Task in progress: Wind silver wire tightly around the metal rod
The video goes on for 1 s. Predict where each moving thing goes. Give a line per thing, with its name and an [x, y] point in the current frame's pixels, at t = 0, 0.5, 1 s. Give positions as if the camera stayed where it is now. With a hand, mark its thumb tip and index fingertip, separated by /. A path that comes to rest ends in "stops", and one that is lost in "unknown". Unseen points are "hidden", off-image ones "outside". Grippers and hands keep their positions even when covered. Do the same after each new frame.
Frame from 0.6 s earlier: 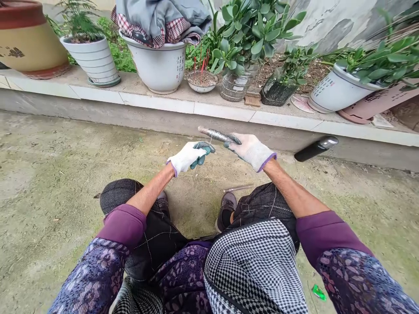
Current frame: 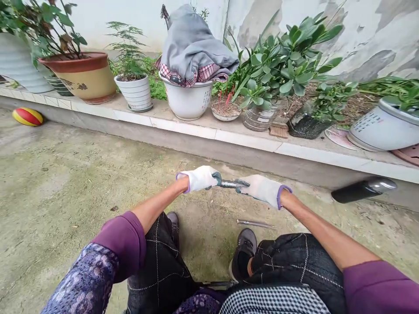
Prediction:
metal rod wound with silver wire: [228, 184] [243, 157] [234, 196]
left hand: [217, 184]/[218, 187] [234, 169]/[241, 171] [229, 185]/[231, 187]
right hand: [241, 191]/[239, 192] [250, 169]/[249, 170] [251, 201]/[248, 201]

